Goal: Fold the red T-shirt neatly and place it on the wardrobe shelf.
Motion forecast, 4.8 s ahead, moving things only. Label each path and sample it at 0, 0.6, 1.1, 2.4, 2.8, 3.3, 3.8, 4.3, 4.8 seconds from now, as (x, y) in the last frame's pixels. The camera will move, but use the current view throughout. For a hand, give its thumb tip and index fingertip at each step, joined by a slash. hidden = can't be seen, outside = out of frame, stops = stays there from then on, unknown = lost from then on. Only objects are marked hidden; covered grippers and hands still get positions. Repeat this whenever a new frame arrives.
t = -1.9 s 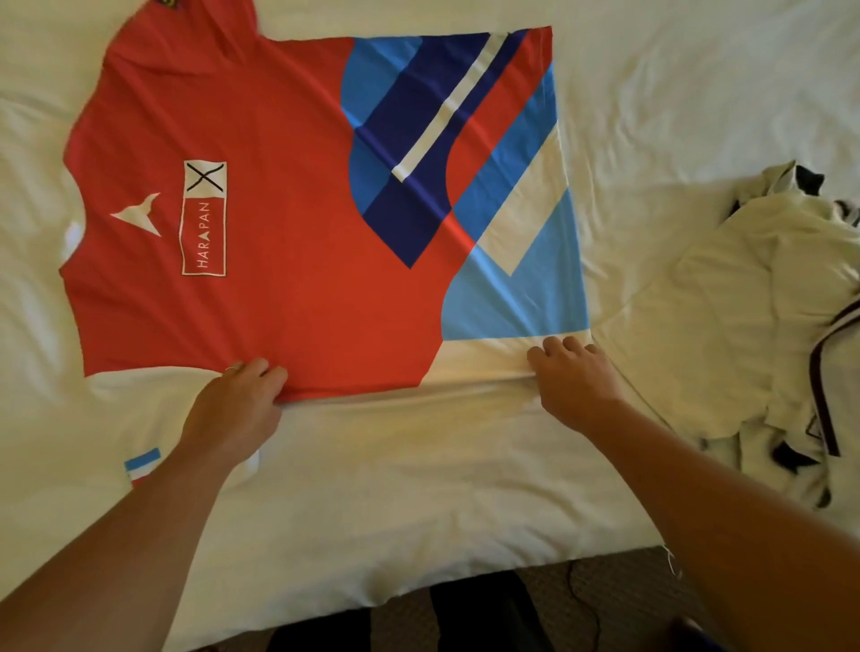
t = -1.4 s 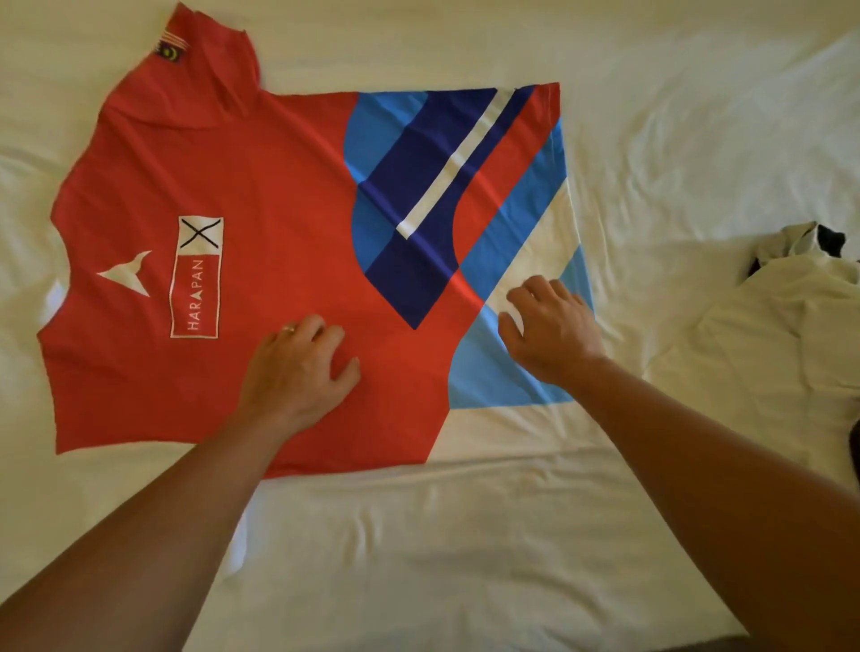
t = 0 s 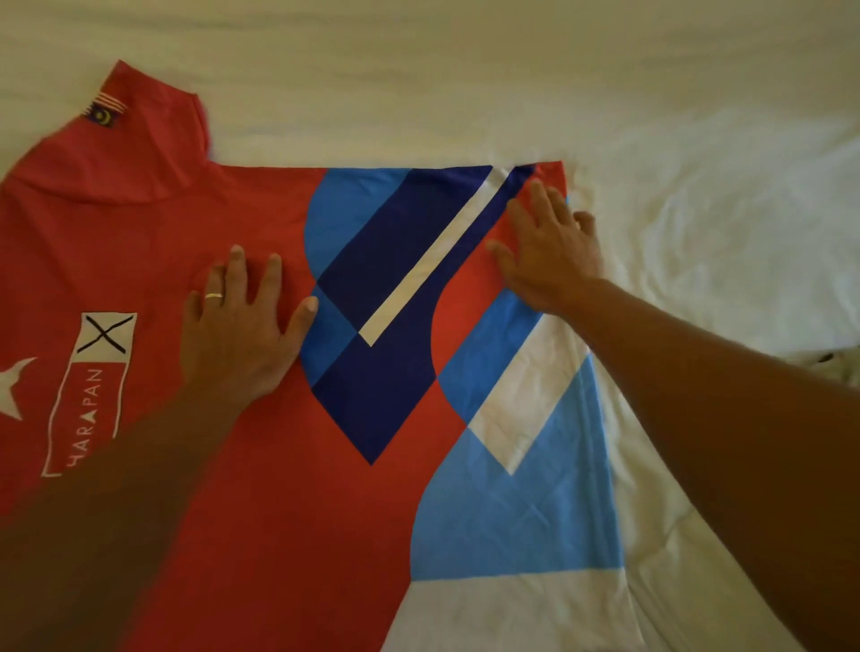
red T-shirt with blue and white pattern: (269, 390) (269, 390) (250, 396) (265, 313) (265, 308) (262, 302) (271, 302) (271, 302) (243, 315)
left hand: (310, 300)/(271, 255) outside/(208, 618) outside (165, 359)/(168, 372) (185, 347)/(182, 360) (176, 311)/(176, 325) (315, 405)/(308, 345) (331, 412)/(311, 345) (83, 474)/(88, 468)
right hand: (493, 240)/(512, 202) outside/(428, 641) outside/(549, 637) (562, 340)/(553, 339) (544, 349)/(542, 353) (563, 316)/(554, 317) (432, 366)/(445, 328) (506, 391)/(537, 338) (210, 405)/(237, 385)

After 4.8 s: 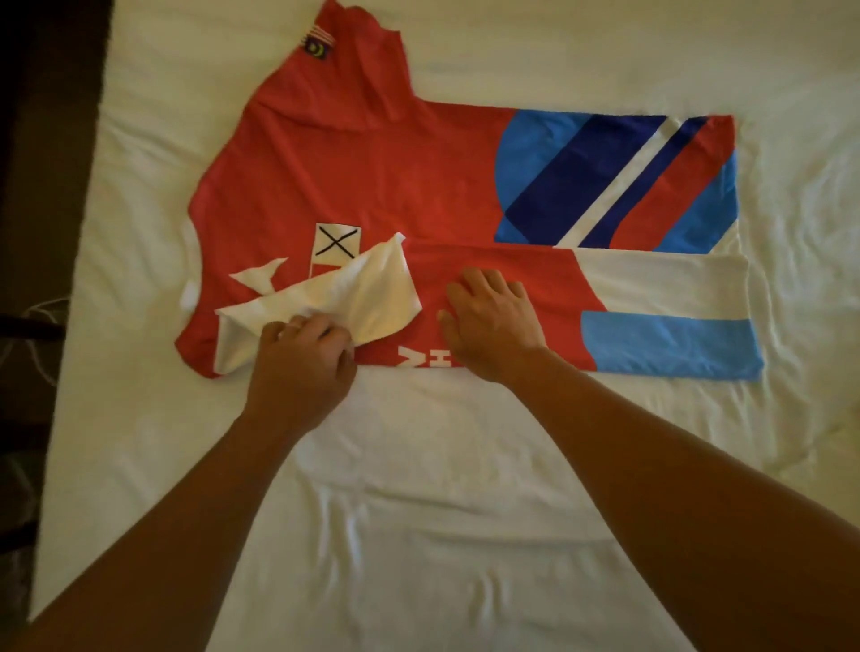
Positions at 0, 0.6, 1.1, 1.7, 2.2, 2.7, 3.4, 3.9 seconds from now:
red T-shirt with blue and white pattern: (457, 235) (441, 229) (411, 233) (391, 250) (414, 230) (426, 230) (422, 238) (420, 242)
left hand: (348, 349)/(337, 349) (264, 217)/(240, 231) (202, 278)/(198, 283) (157, 313)/(163, 325) (248, 333)/(231, 293) (253, 335)/(230, 290) (208, 329)/(211, 302) (198, 337)/(208, 324)
right hand: (441, 306)/(448, 295) (365, 191)/(382, 204) (308, 185)/(289, 162) (276, 179)/(279, 175) (301, 225)/(301, 186) (308, 171)/(292, 154) (415, 336)/(408, 337) (420, 349)/(419, 349)

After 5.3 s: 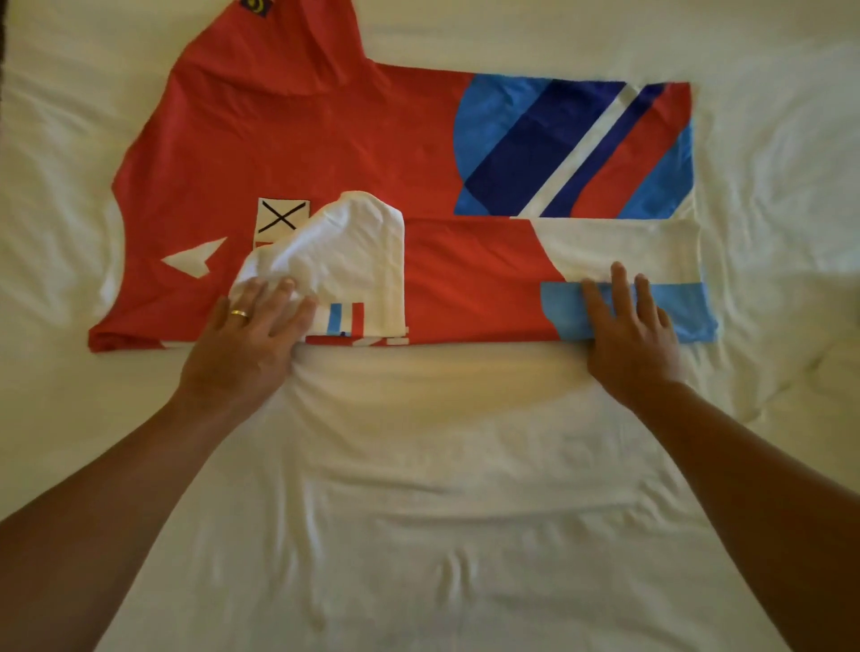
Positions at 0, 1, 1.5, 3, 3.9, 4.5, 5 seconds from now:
red T-shirt with blue and white pattern: (396, 208) (430, 406) (433, 399) (428, 460) (442, 459) (428, 460) (345, 527)
left hand: (282, 345)/(297, 296) (316, 599)/(304, 546) (391, 329)/(380, 299) (367, 488)/(357, 491) (522, 447)/(491, 368) (267, 491)/(226, 450) (122, 437)/(161, 476)
right hand: (614, 329)/(596, 288) (672, 547)/(655, 504) (645, 304)/(638, 310) (735, 457)/(705, 437) (636, 391)/(657, 340) (366, 353)/(398, 346) (248, 478)/(255, 477)

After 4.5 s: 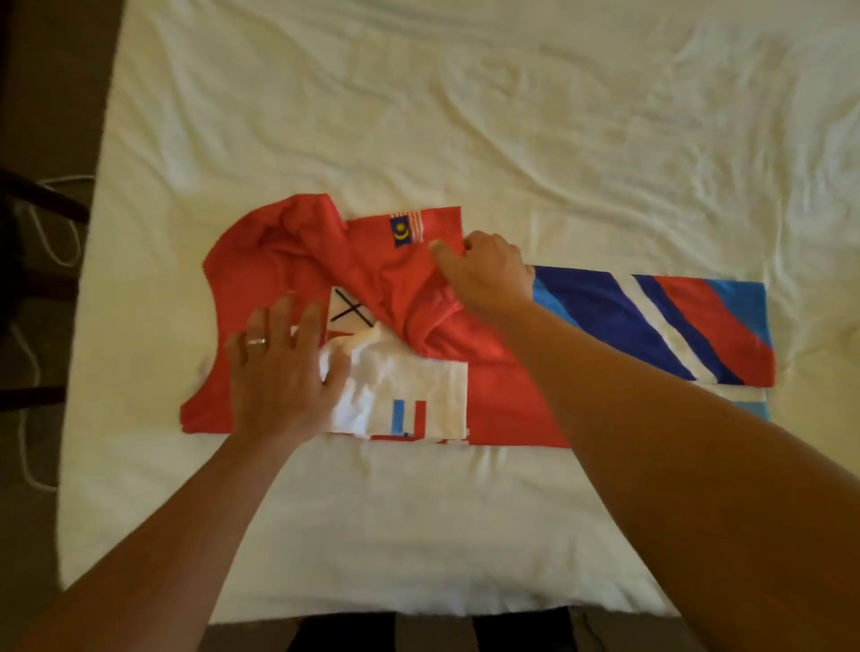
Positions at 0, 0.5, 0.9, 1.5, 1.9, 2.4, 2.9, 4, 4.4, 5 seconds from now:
red T-shirt with blue and white pattern: (477, 350) (424, 354) (453, 356) (454, 360) (448, 354) (458, 349) (444, 350) (470, 356) (481, 353) (482, 351)
left hand: (338, 347)/(305, 309) (236, 265)/(260, 308) (300, 359)/(295, 362) (245, 352)/(234, 374) (226, 245)/(236, 233) (251, 246)/(238, 239) (278, 316)/(279, 256) (282, 284)/(276, 275) (270, 250)/(260, 256) (316, 275)/(309, 224)
right hand: (439, 243)/(462, 250) (338, 314)/(346, 312) (379, 377)/(402, 386) (352, 377)/(379, 389) (255, 337)/(272, 330) (358, 255)/(369, 247) (294, 401)/(316, 342) (428, 309)/(424, 318) (458, 265)/(449, 276) (449, 254)/(471, 236)

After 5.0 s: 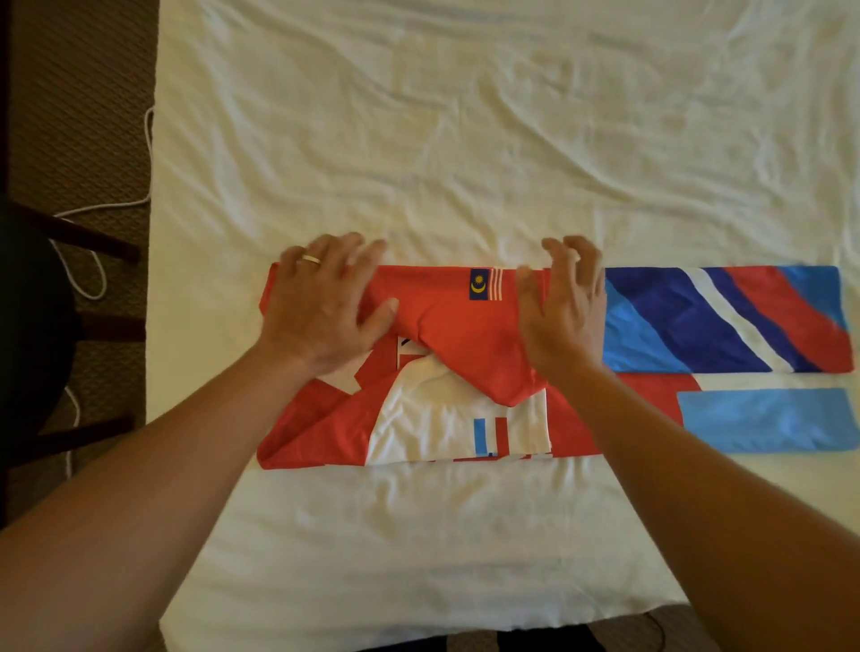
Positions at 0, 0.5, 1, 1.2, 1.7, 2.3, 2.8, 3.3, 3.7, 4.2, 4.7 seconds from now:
red T-shirt with blue and white pattern: (558, 360) (558, 360) (558, 360) (558, 360) (586, 361) (501, 371) (433, 377) (405, 378) (418, 358) stops
left hand: (390, 301)/(374, 247) (440, 337)/(417, 276) (705, 461)/(704, 423) (782, 453)/(781, 425) (809, 430)/(820, 433) (684, 426)/(671, 409) (374, 463)/(371, 466) (269, 478)/(278, 487) (347, 357)/(319, 317) (354, 329)/(315, 272) (339, 364)/(312, 321)
right hand: (525, 267)/(542, 245) (488, 328)/(499, 277) (763, 313)/(756, 282) (799, 305)/(791, 265) (795, 302)/(815, 297) (649, 267)/(668, 260) (392, 282)/(399, 276) (273, 282)/(276, 293) (425, 310)/(438, 276) (484, 331)/(501, 285) (480, 374)/(483, 337)

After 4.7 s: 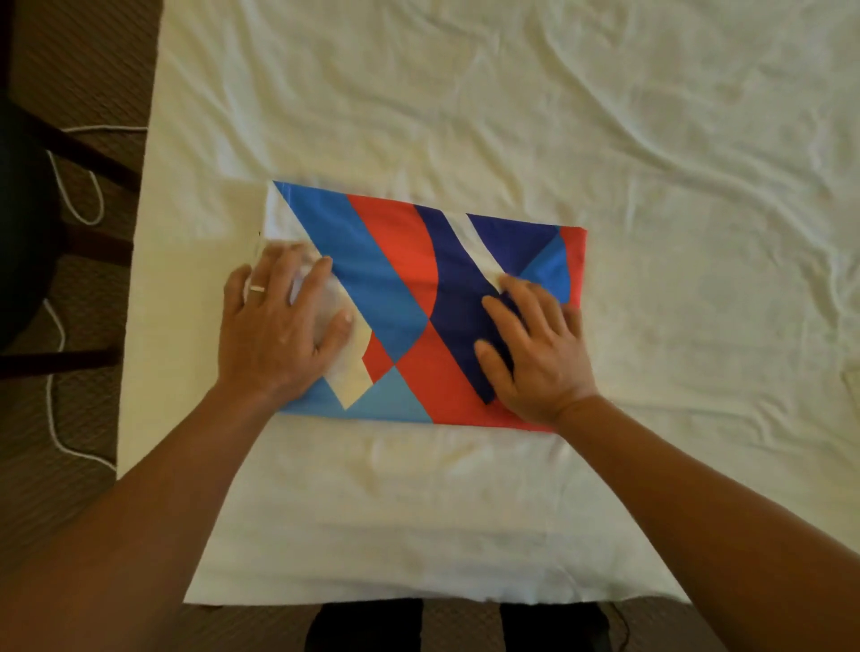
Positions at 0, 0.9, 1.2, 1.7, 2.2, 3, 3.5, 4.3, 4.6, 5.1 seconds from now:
red T-shirt with blue and white pattern: (419, 316) (448, 167) (462, 157) (441, 366) (445, 364) (452, 366) hidden hidden hidden hidden
left hand: (339, 304)/(314, 256) (213, 16)/(205, 50) (269, 230)/(253, 200) (365, 453)/(344, 437) (340, 279)/(287, 231) (325, 316)/(292, 288) unknown
right hand: (487, 333)/(495, 296) (680, 96)/(706, 94) (682, 223)/(682, 224) (557, 409)/(561, 398) (506, 330)/(522, 276) (580, 324)/(587, 314) unknown

